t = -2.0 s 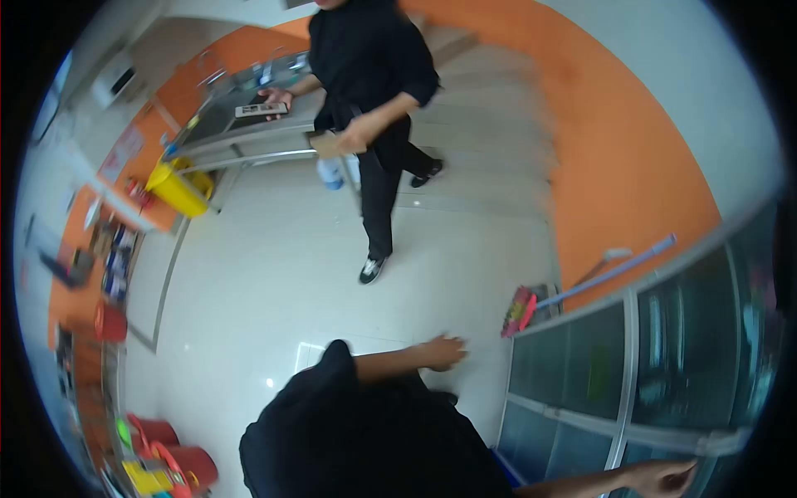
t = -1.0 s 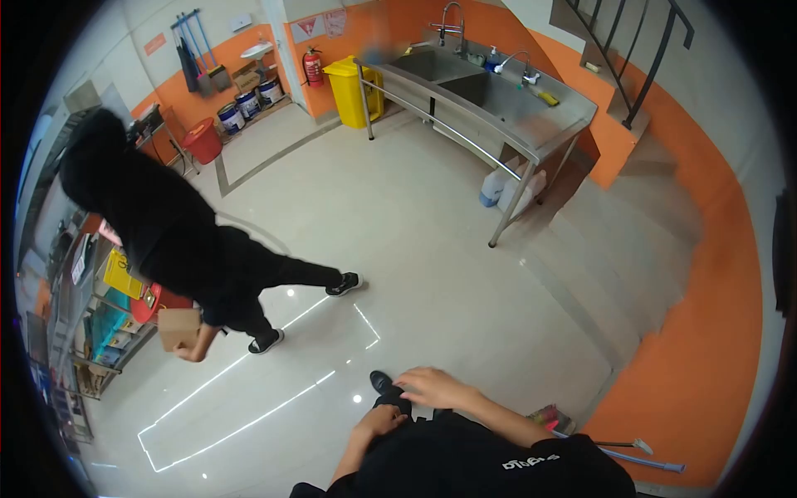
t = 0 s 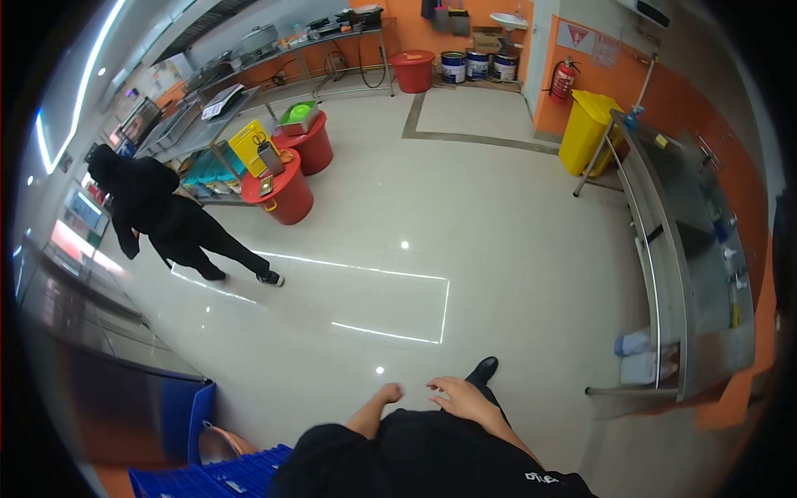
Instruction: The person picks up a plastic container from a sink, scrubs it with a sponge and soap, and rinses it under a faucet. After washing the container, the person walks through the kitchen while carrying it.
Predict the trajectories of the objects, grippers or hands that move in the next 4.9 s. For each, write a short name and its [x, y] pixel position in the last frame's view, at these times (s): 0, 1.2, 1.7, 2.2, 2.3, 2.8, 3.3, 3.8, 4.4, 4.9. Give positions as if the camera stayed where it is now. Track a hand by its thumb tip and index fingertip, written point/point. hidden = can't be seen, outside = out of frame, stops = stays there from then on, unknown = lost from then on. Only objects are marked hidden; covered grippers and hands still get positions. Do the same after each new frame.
clear plastic container: hidden [666, 221] [666, 221] [667, 218] [665, 222] [691, 191] [723, 163] [725, 212] [710, 265] [711, 266]
left hand: [403, 390]/[397, 391] [573, 230]/[566, 234] [663, 208]/[662, 209] [671, 215]/[672, 203] [670, 221]/[671, 208] [694, 190]/[698, 179] [724, 154]/[730, 139] [726, 212]/[732, 208] [710, 270]/[712, 260] [709, 274]/[710, 262]
right hand: [434, 395]/[431, 383] [671, 227]/[669, 229] [709, 236]/[708, 237] [697, 238]/[696, 239] [692, 232]/[691, 232] [696, 223]/[695, 223] [699, 212]/[699, 214] [727, 270]/[730, 271] [743, 287]/[746, 286] [732, 289]/[735, 288]

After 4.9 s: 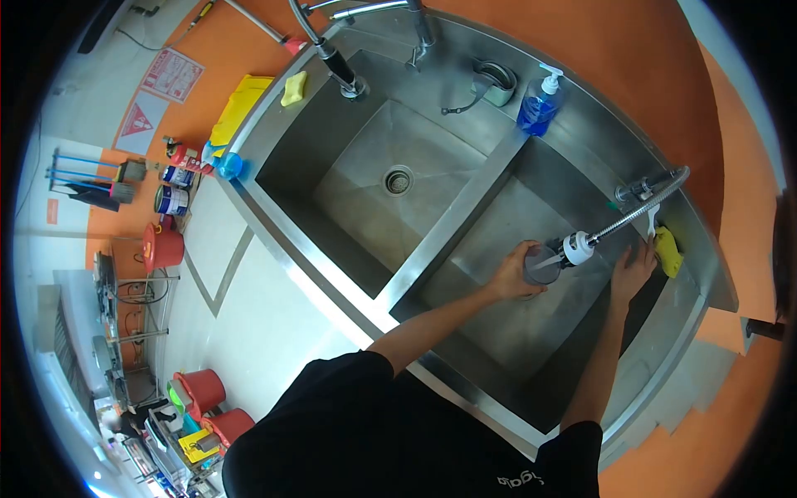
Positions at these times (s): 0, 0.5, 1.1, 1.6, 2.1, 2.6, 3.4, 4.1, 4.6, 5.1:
clear plastic container: [540, 265] [526, 291] [504, 290] [520, 269] [500, 270] [499, 283] [450, 307] stops
pale yellow sponge: [294, 88] [294, 88] [294, 88] [294, 88] [294, 88] [295, 86] [474, 248] [515, 254] [512, 263] [497, 283]
left hand: [544, 285]/[538, 239] [540, 252]/[539, 242] [500, 280]/[494, 275] [489, 276]/[491, 271] [301, 189]/[303, 182] [300, 91]/[291, 87] [453, 235]/[458, 234] [483, 269]/[488, 265] [488, 264]/[491, 255] [552, 261]/[546, 267]
right hand: [632, 245]/[640, 235] [531, 272]/[550, 260] [524, 267]/[527, 266] [501, 274]/[537, 254] [482, 263]/[514, 255] [477, 282]/[507, 276] [517, 279]/[516, 271] [513, 250]/[513, 246] [518, 259]/[514, 256] [518, 265]/[515, 259]

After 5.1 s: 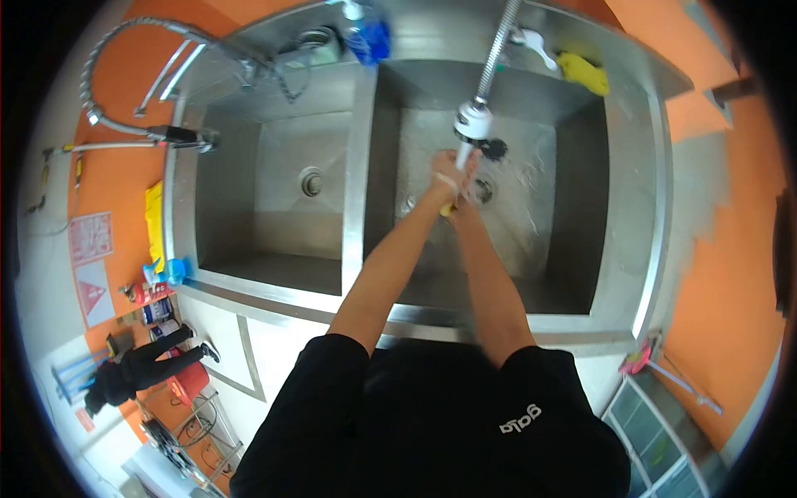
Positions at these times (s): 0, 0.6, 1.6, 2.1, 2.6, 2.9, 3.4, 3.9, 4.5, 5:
clear plastic container: [421, 257] [421, 257] [421, 257] [421, 257] [421, 257] [421, 257] [427, 246] [480, 239] [487, 268] [488, 272]
pale yellow sponge: [447, 208] [441, 174] [352, 38] [363, 45] [383, 79] [448, 183] [488, 215] [530, 241] [517, 215] [507, 233]
left hand: [473, 153]/[473, 163] [315, 28]/[313, 27] outside/[348, 11] outside/[343, 13] outside/[330, 9] [323, 126]/[326, 117] [436, 266]/[433, 228] [465, 199]/[499, 210] [499, 216]/[509, 231] [500, 271]/[509, 255]
right hand: [453, 180]/[448, 176] [444, 164]/[435, 169] [363, 32]/[368, 29] [379, 41]/[378, 38] [404, 66]/[393, 60] [468, 171]/[452, 162] [510, 202]/[491, 192] [538, 237]/[543, 225] [521, 215]/[525, 208] [511, 212]/[518, 224]

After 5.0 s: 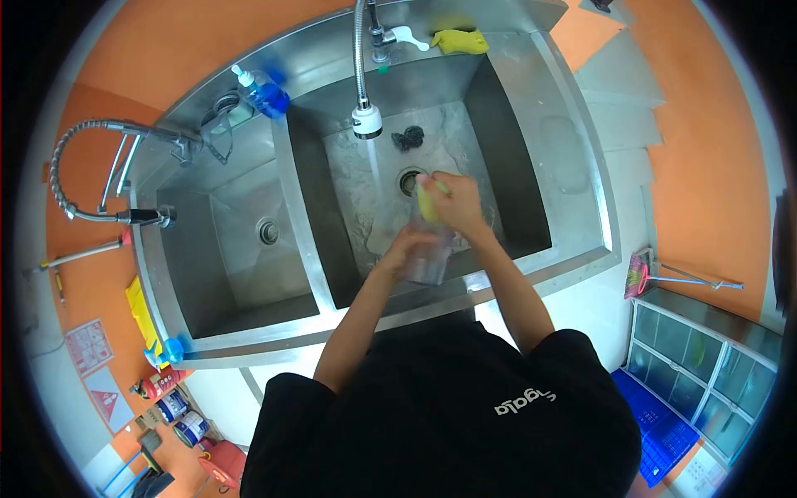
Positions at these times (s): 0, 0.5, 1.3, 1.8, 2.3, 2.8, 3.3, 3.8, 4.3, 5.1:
clear plastic container: [430, 239] [425, 240] [406, 244] [407, 230] [403, 242] [409, 240] [400, 216] [411, 242] [409, 243] [388, 210]
pale yellow sponge: [430, 198] [426, 197] [424, 213] [403, 228] [407, 253] [423, 210] [395, 183] [406, 206] [398, 211] [418, 195]
left hand: [434, 230]/[444, 218] [421, 238]/[446, 221] [413, 256]/[417, 217] [378, 199]/[382, 195] [381, 211]/[388, 220] [412, 238]/[403, 215] [424, 236]/[382, 201] [432, 245]/[406, 209] [421, 238]/[390, 194] [348, 193]/[361, 195]
right hand: [424, 179]/[437, 187] [418, 175]/[433, 186] [409, 225]/[417, 213] [409, 252]/[409, 222] [404, 278]/[403, 242] [404, 209]/[416, 205] [411, 182]/[410, 180] [418, 172]/[417, 191] [390, 182]/[408, 191] [421, 200]/[415, 184]

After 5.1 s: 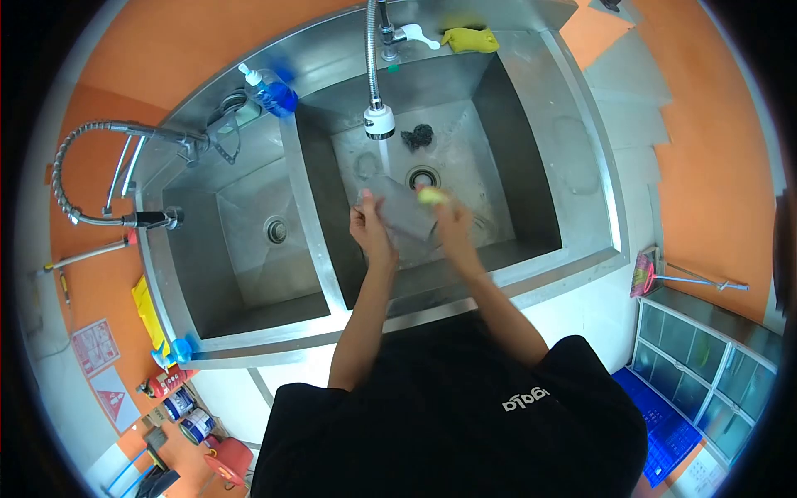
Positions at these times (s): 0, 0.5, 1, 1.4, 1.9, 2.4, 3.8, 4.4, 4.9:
clear plastic container: [401, 212] [438, 197] [438, 180] [405, 198] [400, 222] [402, 239] [392, 173] [383, 179] [380, 201]
pale yellow sponge: [432, 197] [431, 186] [420, 186] [439, 190] [417, 190] [419, 207] [526, 59] [526, 66] [526, 66]
left hand: [360, 194]/[373, 196] [405, 204]/[418, 200] [399, 203]/[407, 195] [370, 197]/[383, 198] [385, 194]/[396, 186] [401, 227]/[420, 214] [385, 153]/[398, 154] [381, 232]/[363, 217] [366, 243]/[360, 233]
right hand: [435, 202]/[429, 186] [419, 210]/[410, 190] [413, 210]/[406, 200] [444, 165]/[438, 170] [414, 182]/[414, 180] [409, 179]/[406, 194] [508, 52]/[516, 32] [373, 189]/[385, 155] [369, 172]/[384, 150]

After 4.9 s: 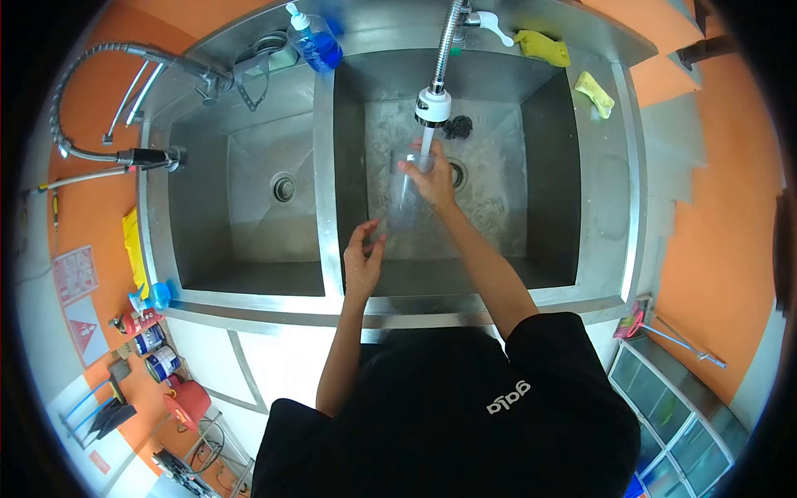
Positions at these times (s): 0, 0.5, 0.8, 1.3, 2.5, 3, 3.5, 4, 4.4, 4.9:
clear plastic container: [408, 190] [412, 186] [432, 151] [423, 167] [417, 165] [418, 165] [419, 162] [419, 160] [422, 155] [422, 152]
left hand: [382, 233]/[378, 220] [370, 218]/[373, 209] [371, 223]/[372, 214] [365, 229]/[365, 219] [352, 237]/[355, 228] [352, 235]/[356, 226] [354, 235]/[358, 227] [357, 234]/[361, 226] [358, 231]/[362, 225] [391, 152]/[389, 143]
right hand: [405, 157]/[426, 137] [418, 150]/[399, 156] [407, 170]/[438, 132] [396, 179]/[424, 145] [398, 182]/[426, 146] [399, 180]/[427, 146] [400, 177]/[431, 144] [400, 177]/[431, 144] [402, 171]/[432, 139] [403, 164]/[438, 129]

